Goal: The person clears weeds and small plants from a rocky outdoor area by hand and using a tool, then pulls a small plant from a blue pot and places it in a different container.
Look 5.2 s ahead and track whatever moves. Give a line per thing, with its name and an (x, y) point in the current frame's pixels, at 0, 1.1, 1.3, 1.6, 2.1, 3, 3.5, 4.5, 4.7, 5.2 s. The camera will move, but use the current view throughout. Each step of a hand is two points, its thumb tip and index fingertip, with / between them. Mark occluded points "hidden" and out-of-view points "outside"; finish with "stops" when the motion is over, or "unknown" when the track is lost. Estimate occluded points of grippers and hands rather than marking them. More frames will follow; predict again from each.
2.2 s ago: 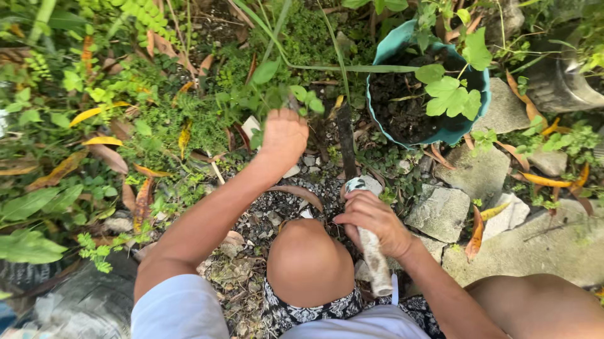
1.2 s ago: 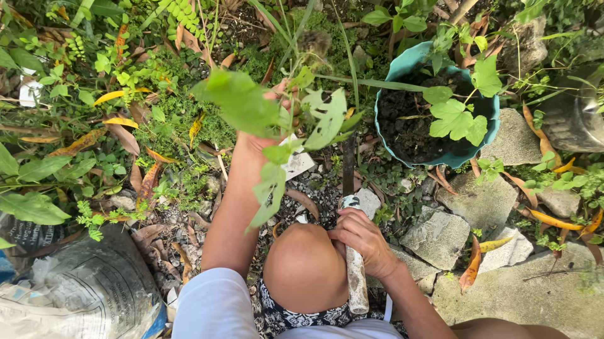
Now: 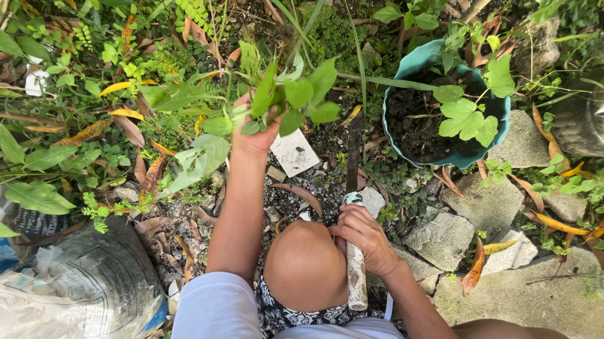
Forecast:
machete with white handle: (353, 201) (357, 200) (357, 207) (359, 209) (359, 217) (352, 221) (350, 227) (345, 220) (346, 217) (342, 204)
long dry stalk: hidden hidden hidden (294, 40) (294, 50) (288, 77) (276, 94) (205, 83) stops
left hand: (254, 91)/(263, 85) (306, 85)/(303, 72) (303, 91)/(300, 87) (311, 132)/(315, 127) (325, 200)/(332, 186) (311, 167)/(322, 163) (244, 196)/(245, 188) (197, 216)/(191, 213) (234, 129)/(227, 115) (260, 110)/(263, 101)
right hand: (337, 238)/(330, 230) (347, 229)/(340, 217) (369, 214)/(390, 181) (372, 203)/(348, 203) (354, 217)/(342, 207) (348, 223)/(338, 213) (346, 227)/(335, 218) (337, 220)/(330, 213) stops

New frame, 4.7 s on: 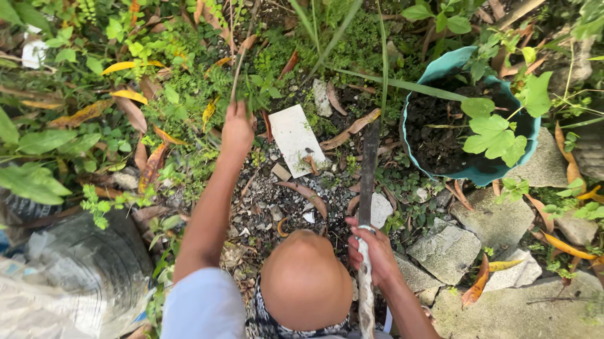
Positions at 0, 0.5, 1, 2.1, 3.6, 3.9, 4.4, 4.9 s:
machete with white handle: (364, 224) (362, 211) (351, 213) (350, 214) (361, 215) (381, 213) (387, 213) (373, 218)
reddish dry leaf: (289, 64) (289, 64) (302, 127) (296, 113) (270, 229) hidden hidden hidden
left hand: (249, 119)/(242, 103) (277, 100)/(281, 91) (271, 142)/(274, 136) (241, 200)/(236, 203) (264, 221)/(256, 218) (337, 156)/(336, 140) (318, 197)/(323, 189) (317, 137)/(325, 123)
right hand: (355, 229)/(348, 220) (354, 230)/(347, 218) (345, 232)/(339, 222) (345, 233)/(342, 221) (352, 231)/(349, 226) (370, 225)/(367, 220) (376, 227)/(372, 223) (364, 232)/(361, 229)

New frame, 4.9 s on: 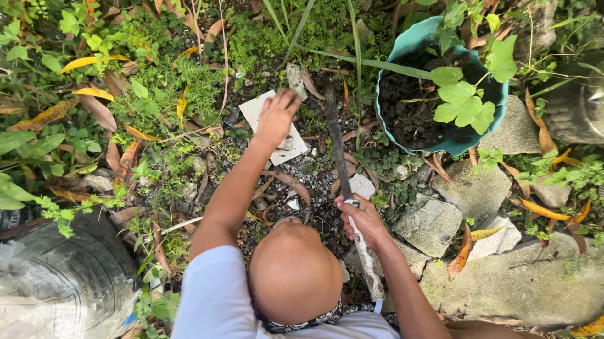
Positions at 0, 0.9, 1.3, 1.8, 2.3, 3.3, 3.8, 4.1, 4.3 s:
machete with white handle: (346, 191) (326, 196) (323, 195) (313, 196) stops
white tile piece: (273, 128) (256, 147) (255, 157) stops
long dry stalk: (226, 64) (226, 64) (226, 64) (226, 64) (185, 47) (190, 64) (206, 73) (197, 62) (202, 68)
left hand: (288, 113)/(294, 97) (264, 137)/(273, 133) (238, 185)/(246, 177) (233, 121)/(240, 104) (203, 94)/(194, 89) (205, 111)/(196, 108) (234, 136)/(229, 133) (202, 116)/(188, 110) (205, 118)/(197, 113)
right hand: (339, 205)/(337, 203) (323, 214)/(323, 211) (319, 214)/(319, 209) (310, 214)/(310, 210) (312, 215)/(312, 211) (312, 215)/(320, 203) (311, 215)/(325, 200) (312, 214)/(321, 201) (312, 216)/(327, 201)

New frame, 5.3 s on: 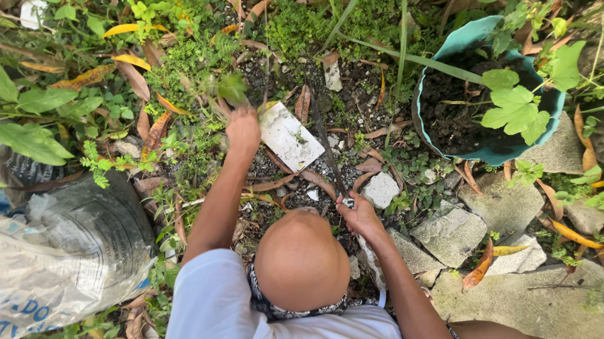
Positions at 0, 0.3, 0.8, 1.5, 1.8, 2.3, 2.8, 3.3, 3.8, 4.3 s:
long dry stalk: (267, 66) (247, 118) (251, 153) stops
curved brown dry leaf: (319, 182) (319, 182) (319, 182) (319, 182) (319, 182) (319, 182) (319, 182) (319, 182) (310, 177) (236, 191)
left hand: (250, 119)/(249, 113) (221, 182)/(221, 175) (207, 140)/(197, 130) (246, 123)/(251, 124) (302, 109)/(292, 104) (240, 113)/(238, 109) (233, 121)/(222, 114) (195, 205)/(190, 201) (290, 179)/(296, 174) (211, 145)/(193, 131)
right hand: (338, 208)/(349, 192) (335, 209)/(337, 203) (334, 208)/(336, 204) (339, 207)/(346, 197) (338, 204)/(350, 193) (343, 206)/(350, 197) (342, 206)/(349, 198) (342, 203)/(344, 199) stops

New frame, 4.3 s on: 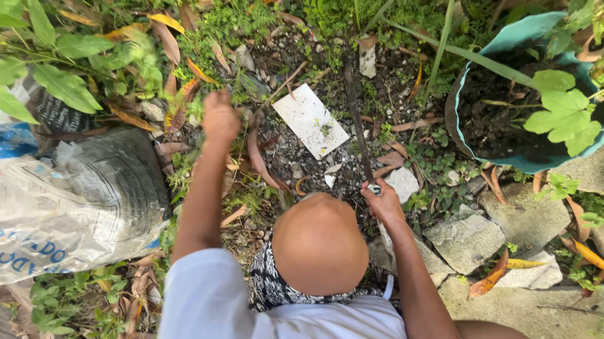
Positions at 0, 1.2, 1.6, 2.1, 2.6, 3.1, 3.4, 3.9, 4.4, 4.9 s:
machete with white handle: (369, 177) (367, 174) (366, 176) (365, 176) (365, 177) (365, 175) (368, 175) (370, 173) (380, 164) (383, 161)
small green seedling: hidden hidden hidden hidden hidden hidden hidden (192, 118) (199, 116) (227, 105)
left hand: (241, 110)/(225, 93) (250, 106)/(245, 96) (260, 127)/(269, 125) (222, 133)/(219, 115) (223, 161)/(214, 161) (230, 124)/(224, 114) (240, 138)/(239, 138) (203, 129)/(190, 120) (201, 123)/(204, 120) (251, 116)/(255, 112)
right hand: (362, 189)/(364, 186) (361, 189)/(362, 186) (360, 191)/(361, 188) (359, 190)/(360, 187) (358, 190)/(359, 187) (359, 190)/(360, 186) (361, 190)/(362, 186) (365, 185)/(367, 181) (372, 175)/(374, 173) (374, 169)/(376, 169)

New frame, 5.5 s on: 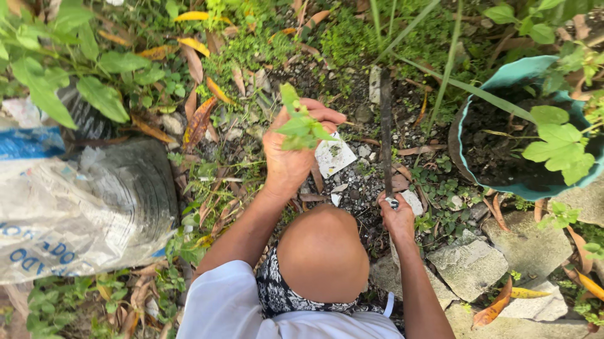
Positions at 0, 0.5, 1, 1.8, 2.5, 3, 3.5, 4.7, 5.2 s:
machete with white handle: (389, 190) (402, 183) (400, 179) (398, 173) (398, 173) (404, 182) (404, 182) (376, 160) (376, 161)
small green seedling: (301, 125) (382, 121) outside outside outside outside outside (441, 146) (429, 149)
left hand: (333, 127)/(331, 118) (404, 116)/(417, 101) outside outside outside outside outside (372, 172)/(361, 178) (377, 171)/(370, 166)
right hand: (381, 199)/(382, 199) (390, 193)/(392, 191) (381, 195)/(396, 181) (378, 198)/(394, 176) (378, 197)/(391, 176) (401, 197)/(397, 188) (588, 221)/outside (429, 149)/(424, 142) (417, 153)/(413, 148)

